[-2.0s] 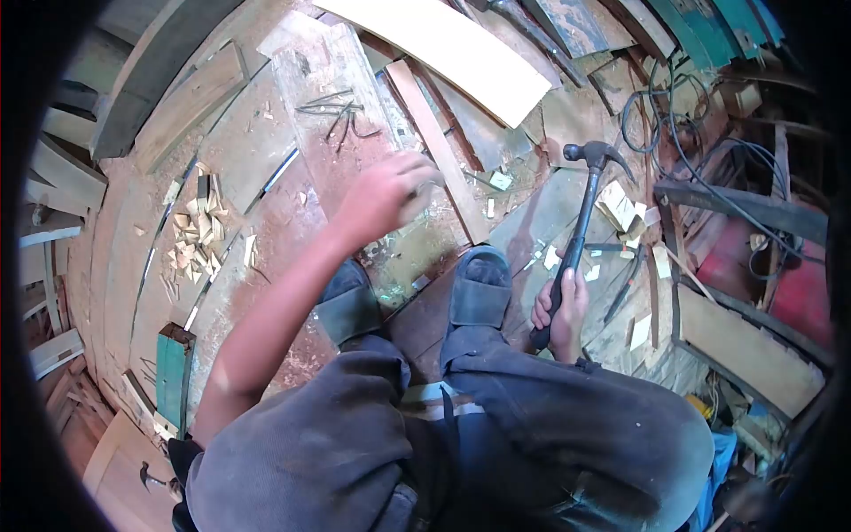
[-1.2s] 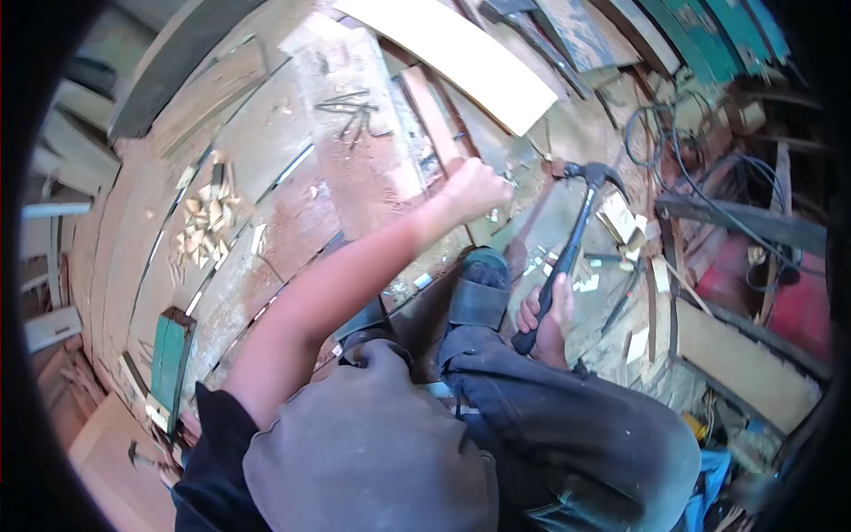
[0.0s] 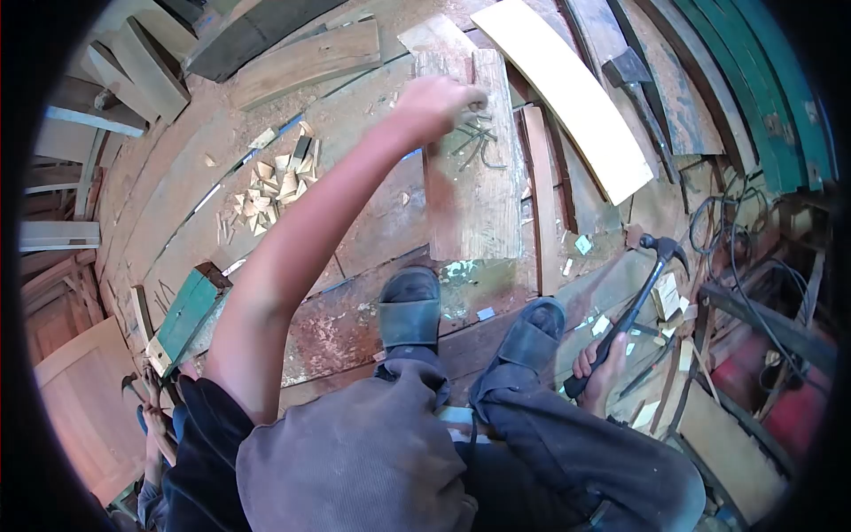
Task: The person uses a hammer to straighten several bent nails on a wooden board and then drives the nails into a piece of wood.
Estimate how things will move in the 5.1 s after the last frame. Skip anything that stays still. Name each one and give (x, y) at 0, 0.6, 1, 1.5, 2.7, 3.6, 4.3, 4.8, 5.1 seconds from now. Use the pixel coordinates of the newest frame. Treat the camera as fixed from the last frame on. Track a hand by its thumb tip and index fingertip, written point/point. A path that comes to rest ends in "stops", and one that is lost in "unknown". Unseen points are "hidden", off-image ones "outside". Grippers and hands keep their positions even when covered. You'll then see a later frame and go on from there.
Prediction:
claw hammer with black handle: (638, 302) (633, 297) (632, 296) (631, 292) (564, 271) (559, 274) (553, 273) stops
bent steel nail: hidden hidden hidden (447, 147) (475, 221) (479, 202) (484, 216) (486, 224) (485, 223)
left hand: (475, 116)/(475, 106) (482, 136)/(492, 122) (447, 139)/(457, 120) (455, 162)/(461, 139) (454, 227)/(457, 215) (457, 209)/(462, 194) (462, 220)/(468, 207) (464, 227)/(471, 211) (462, 229)/(465, 216)
right hand: (625, 336)/(613, 318) (621, 332)/(609, 316) (620, 331)/(605, 316) (619, 328)/(604, 312) (551, 335)/(550, 314) (550, 334)/(547, 314) (545, 336)/(543, 312) stops

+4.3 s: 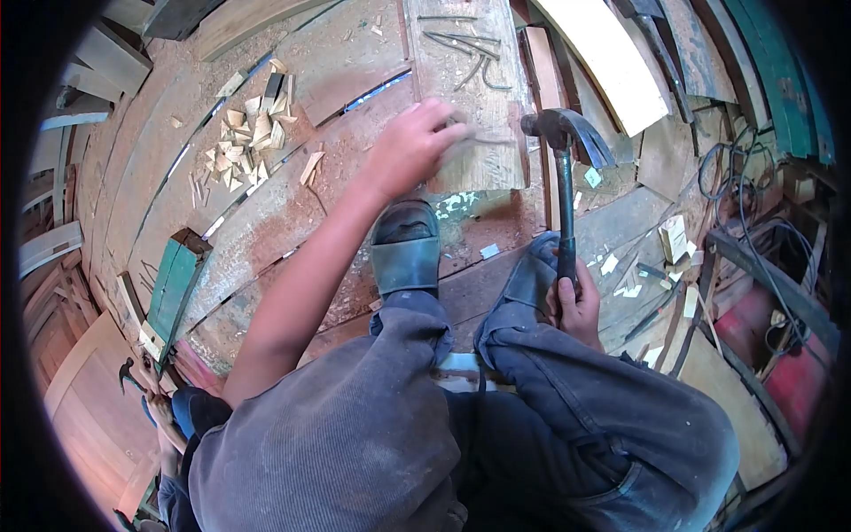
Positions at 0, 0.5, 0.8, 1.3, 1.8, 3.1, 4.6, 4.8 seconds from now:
claw hammer with black handle: (566, 206) (567, 209) (565, 209) (567, 211) (576, 210) (550, 197) (580, 198) (583, 197)
bent steel nail: (488, 141) (491, 150) (490, 149) (481, 134) (484, 158) (485, 128) stops
left hand: (463, 147)/(470, 131) (465, 154)/(473, 135) (463, 156)/(466, 141) (460, 150)/(455, 140) (470, 128)/(510, 143) (471, 136)/(467, 108) (479, 142)/(491, 114) (511, 137)/(527, 119)

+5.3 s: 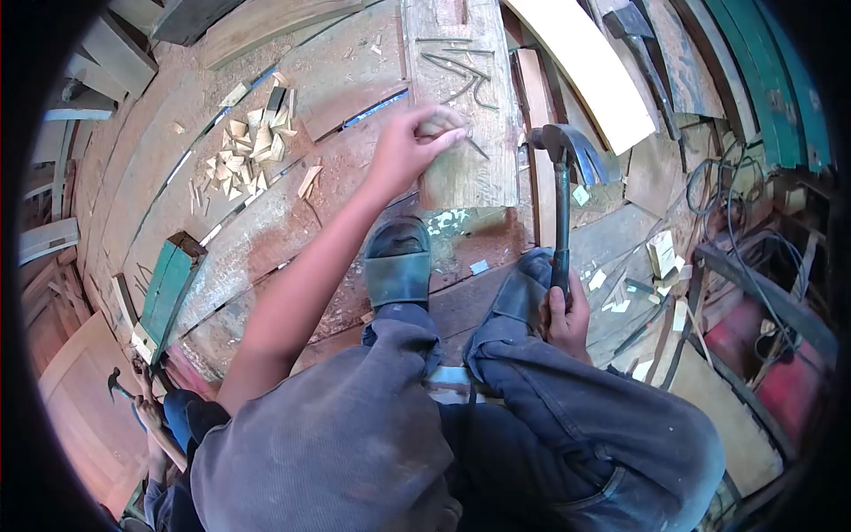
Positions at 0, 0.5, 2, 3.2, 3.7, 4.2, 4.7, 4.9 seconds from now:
claw hammer with black handle: (562, 215) (533, 220) (572, 219) (533, 210) (562, 201) (549, 204) (567, 202) (552, 206)
left hand: (461, 139)/(461, 129) (465, 154)/(453, 143) (462, 156)/(458, 146) (464, 153)/(458, 147) (463, 153)/(458, 144) (462, 153)/(458, 144) (464, 149)/(460, 138) (465, 148)/(460, 136)
right hand: (551, 287)/(553, 262) (537, 291)/(541, 264) (553, 294)/(556, 264) (529, 264)/(545, 219) (556, 256)/(569, 213) (545, 257)/(555, 217) (559, 255)/(574, 217) (549, 258)/(561, 222)

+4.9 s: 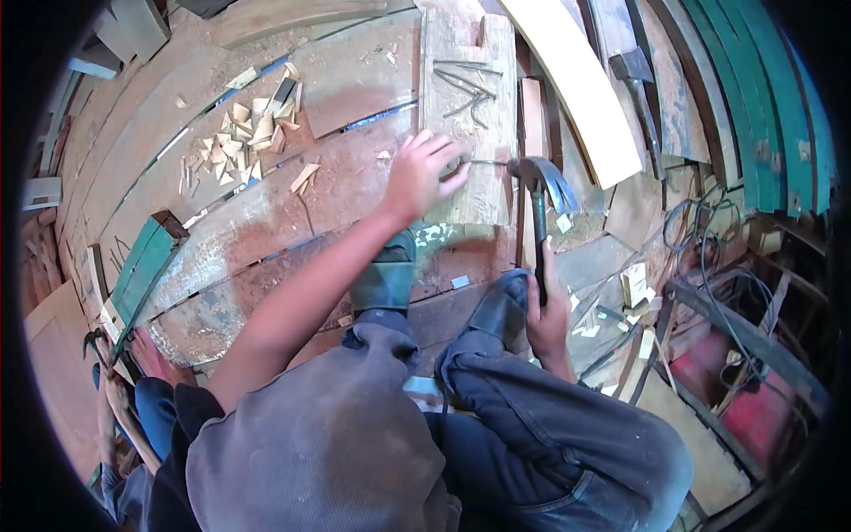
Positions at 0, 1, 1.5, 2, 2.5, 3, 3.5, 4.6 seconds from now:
claw hammer with black handle: (540, 230) (574, 225) (588, 218) (540, 241) (548, 232) (531, 233) (548, 224) (541, 239)
right hand: (532, 279)/(547, 246) (549, 276)/(570, 239) (568, 269)/(588, 229) (532, 291)/(546, 256) (538, 281)/(556, 244) (530, 284)/(537, 246) (547, 270)/(556, 231) (533, 283)/(550, 250)

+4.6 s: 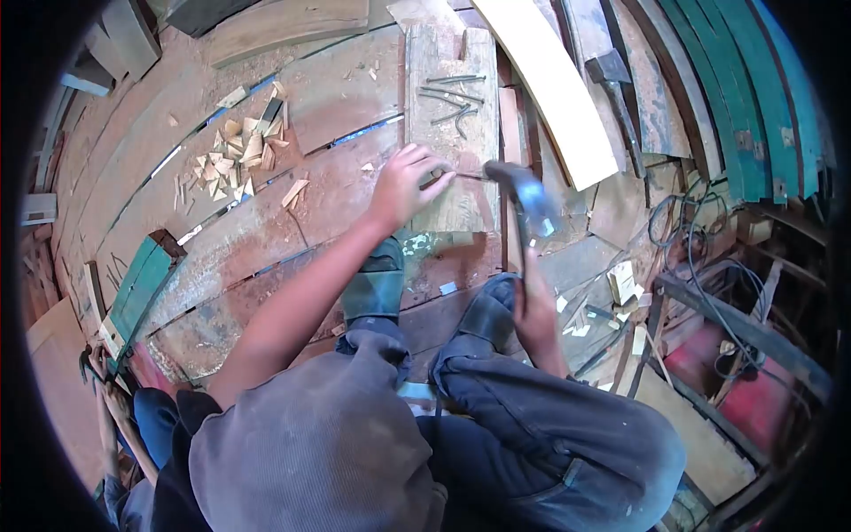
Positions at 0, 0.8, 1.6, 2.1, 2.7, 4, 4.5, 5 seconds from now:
claw hammer with black handle: (523, 242) (530, 245) (531, 246) (509, 238) (553, 232) (572, 238) (572, 242) (566, 245)
bent steel nail: (467, 176) (469, 178) (468, 178) (463, 179) (469, 178) (452, 153) (470, 161) (522, 126)
left hand: (449, 177)/(445, 169) (449, 184)/(444, 176) (445, 185)/(448, 177) (445, 186)/(448, 176) (446, 186)/(448, 177) (461, 137)/(475, 143) (460, 137)/(476, 142) (495, 127)/(513, 118)
right hand: (517, 285)/(532, 252) (517, 291)/(539, 259) (515, 289)/(531, 256) (511, 286)/(518, 252) (542, 277)/(558, 239) (560, 273)/(577, 241) (559, 275)/(584, 243) (553, 278)/(580, 247)

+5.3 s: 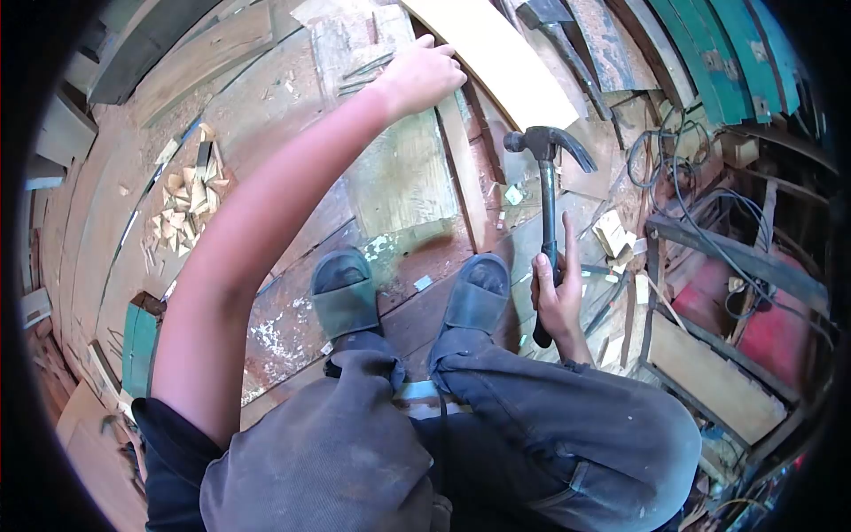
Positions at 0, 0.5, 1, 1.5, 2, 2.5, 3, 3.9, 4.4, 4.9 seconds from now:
claw hammer with black handle: (549, 219) (567, 223) (565, 224) (570, 227) (611, 236) (643, 248) (627, 242) (601, 244) (572, 241) (553, 235)
bent steel nail: hidden hidden hidden hidden hidden hidden hidden (475, 159) (386, 151) (380, 157)
narrow pinkish wooden strip: (461, 160) (462, 158) (462, 163) (465, 163) (477, 157) (525, 241) stops
left hand: (439, 82)/(450, 78) (448, 89)/(447, 86) (458, 84)/(448, 84) (445, 102)/(459, 105) (425, 113)/(451, 95) (461, 138)/(469, 124) (449, 106)/(454, 108) (473, 135)/(477, 122) (395, 153)/(398, 132) (357, 176)/(353, 155)
right hand: (540, 257)/(565, 219) (556, 251)/(579, 219) (560, 253)/(579, 220) (564, 254)/(583, 224) (605, 263)/(622, 235) (641, 268)/(654, 245) (621, 267)/(634, 243) (601, 267)/(611, 241) (574, 266)/(581, 236) (555, 264)/(562, 232)

